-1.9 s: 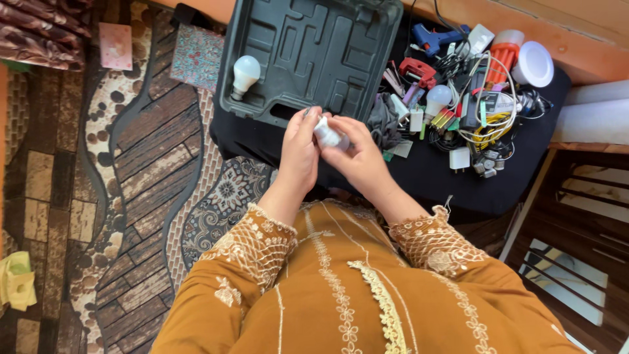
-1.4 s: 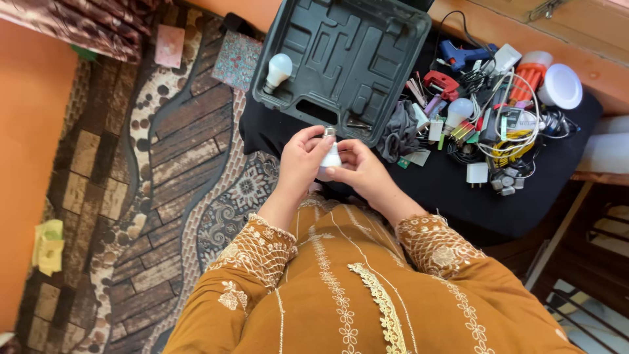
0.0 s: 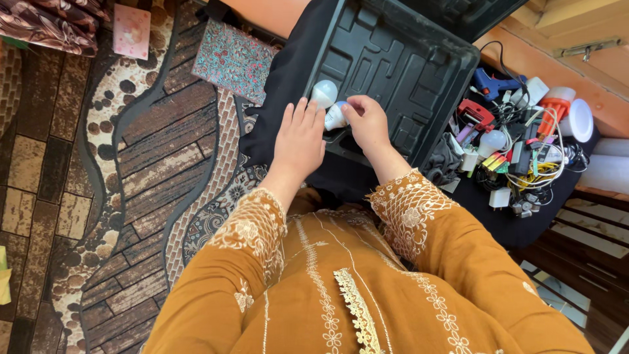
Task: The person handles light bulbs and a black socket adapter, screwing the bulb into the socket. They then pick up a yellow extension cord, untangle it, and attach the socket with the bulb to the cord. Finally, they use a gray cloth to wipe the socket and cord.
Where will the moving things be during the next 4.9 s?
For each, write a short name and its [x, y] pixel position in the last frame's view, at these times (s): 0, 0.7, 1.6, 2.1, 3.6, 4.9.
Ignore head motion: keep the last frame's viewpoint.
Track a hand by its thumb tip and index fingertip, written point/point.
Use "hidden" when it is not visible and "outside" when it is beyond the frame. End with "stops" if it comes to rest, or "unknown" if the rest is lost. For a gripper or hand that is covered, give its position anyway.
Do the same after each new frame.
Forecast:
white LED bulb with bluish dome: [336, 116] [350, 122] [371, 149] stops
gray cloth: [442, 162] [442, 162] [490, 198] [518, 231] [520, 235] outside
white LED bulb with metal base: [491, 144] [491, 144] [491, 144] [491, 144] [496, 144] [571, 217]
left hand: [324, 140]/[321, 107] [367, 155]/[366, 129] [503, 212]/[482, 183] [558, 256]/[541, 228] [494, 161]/[495, 138] [604, 254]/[601, 195]
right hand: [344, 107]/[347, 101] [405, 156]/[410, 142] [512, 211]/[519, 191] [564, 214]/[543, 208] [561, 226]/[542, 216] outside

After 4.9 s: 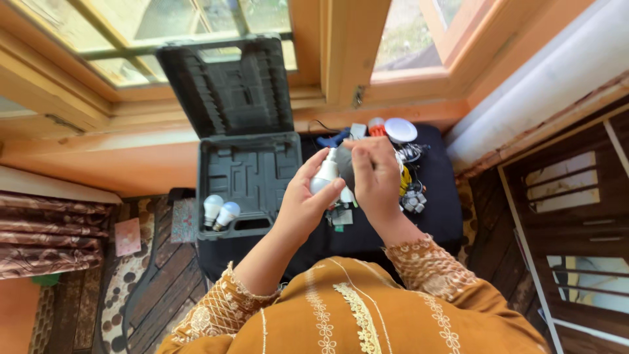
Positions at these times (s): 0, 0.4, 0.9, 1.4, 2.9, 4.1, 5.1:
gray cloth: [345, 165] [306, 169] [261, 162] [284, 165] [303, 189] [289, 207] hidden
white LED bulb with metal base: [325, 174] [293, 178] [263, 197] [281, 197] [293, 223] [279, 233] [268, 236]
left hand: [342, 184]/[330, 151] [317, 185]/[297, 137] [263, 190]/[260, 144] [301, 204]/[278, 154] [287, 205]/[285, 170] [255, 197]/[287, 164] [233, 235]/[281, 167]
right hand: [358, 147]/[349, 145] [319, 155]/[312, 150] [263, 136]/[266, 138] [284, 153]/[282, 145] [313, 175]/[306, 167] [299, 195]/[292, 189] [292, 226]/[285, 223]

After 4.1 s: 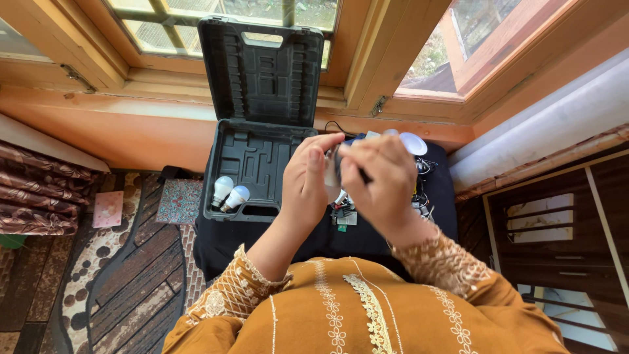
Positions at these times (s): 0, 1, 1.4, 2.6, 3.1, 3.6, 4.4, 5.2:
gray cloth: [338, 165] hidden hidden hidden [346, 199] hidden hidden [343, 166]
white LED bulb with metal base: [331, 175] [326, 170] [325, 175] [330, 173] [328, 164] [324, 169] [317, 166] [328, 173]
left hand: [317, 147]/[341, 138] [298, 164]/[335, 140] [315, 156]/[326, 134] [288, 150]/[338, 140] [293, 156]/[336, 139] [276, 150]/[328, 138] [291, 129]/[322, 131] [320, 138]/[338, 138]
right hand: [349, 158]/[346, 150] [335, 182]/[332, 176] [341, 174]/[338, 166] [346, 157]/[346, 152] [331, 186]/[329, 179] [340, 168]/[339, 169] [340, 175]/[333, 170] [353, 156]/[348, 150]

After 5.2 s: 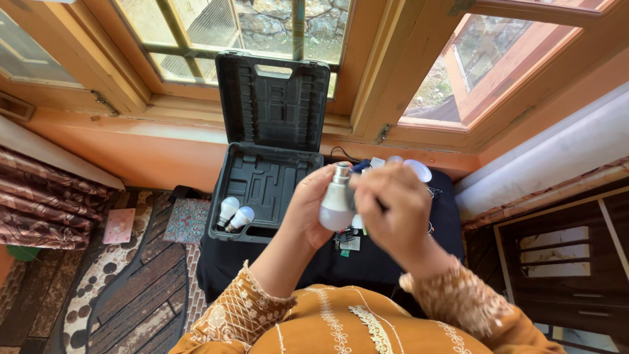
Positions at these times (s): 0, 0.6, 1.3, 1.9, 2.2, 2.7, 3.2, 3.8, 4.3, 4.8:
gray cloth: [353, 194] [387, 160] [374, 190] [336, 225] [335, 206] [342, 219] [356, 192] [337, 209] [340, 225] [348, 237]
white LED bulb with metal base: [338, 200] [343, 194] [338, 192] [329, 191] [328, 191] [329, 190] [335, 201] [329, 203] [325, 206] [324, 201]
left hand: [331, 166]/[348, 167] [338, 164]/[358, 167] [330, 165]/[347, 166] [320, 166]/[338, 165] [323, 166]/[339, 164] [322, 167]/[331, 159] [335, 176]/[339, 168] [330, 174]/[336, 167] [324, 180]/[329, 171] [312, 175]/[328, 166]
right hand: [363, 185]/[357, 179] [399, 142]/[391, 140] [360, 178]/[356, 173] [340, 214]/[336, 211] [340, 197]/[337, 194] [346, 213]/[343, 207] [367, 179]/[359, 175] [344, 201]/[340, 198] [344, 214]/[340, 211] [334, 227]/[331, 223]

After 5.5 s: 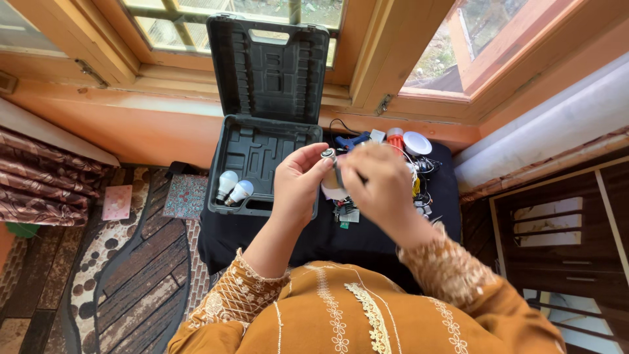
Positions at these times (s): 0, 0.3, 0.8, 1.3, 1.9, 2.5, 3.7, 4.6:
gray cloth: [340, 173] [363, 163] [357, 162] [351, 162] [361, 148] [339, 165] [330, 196] [322, 195]
white LED bulb with metal base: [330, 172] [337, 162] [339, 144] [342, 140] [345, 152] [335, 150] [314, 143] [299, 164]
left hand: [330, 160]/[328, 144] [334, 161]/[332, 143] [336, 164]/[326, 150] [342, 171]/[342, 157] [349, 175]/[336, 162] [332, 177]/[326, 154] [293, 138]/[312, 126] [279, 156]/[309, 139]
right hand: [346, 163]/[343, 162] [347, 151]/[349, 146] [355, 148]/[355, 143] [363, 153]/[357, 149] [376, 140]/[369, 132] [346, 159]/[343, 152] [335, 181]/[329, 178] [327, 180]/[319, 177]

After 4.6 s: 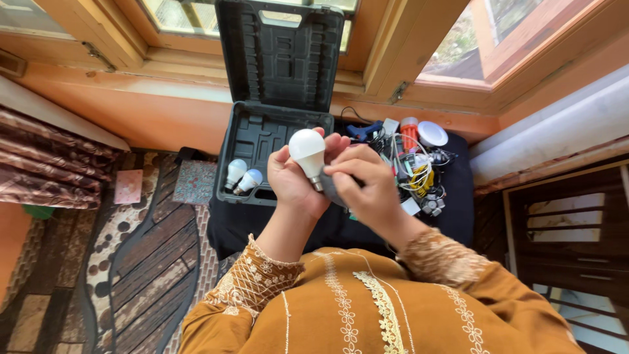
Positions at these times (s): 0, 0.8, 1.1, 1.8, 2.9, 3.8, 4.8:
gray cloth: [332, 188] [352, 173] [343, 182] [353, 196] [372, 176] [384, 154] [398, 152]
white LED bulb with metal base: [309, 154] [322, 151] [323, 150] [322, 145] [327, 147] [355, 162] [376, 174]
left hand: [288, 145]/[320, 128] [307, 137]/[317, 124] [316, 143]/[313, 128] [318, 138]/[312, 123] [345, 142]/[306, 126] [368, 165]/[352, 157] [371, 164]/[382, 149]
right hand: [337, 172]/[329, 169] [360, 162]/[357, 157] [352, 167]/[348, 163] [346, 183]/[342, 181] [383, 167]/[379, 163] [395, 149]/[394, 141] [400, 139]/[396, 137]

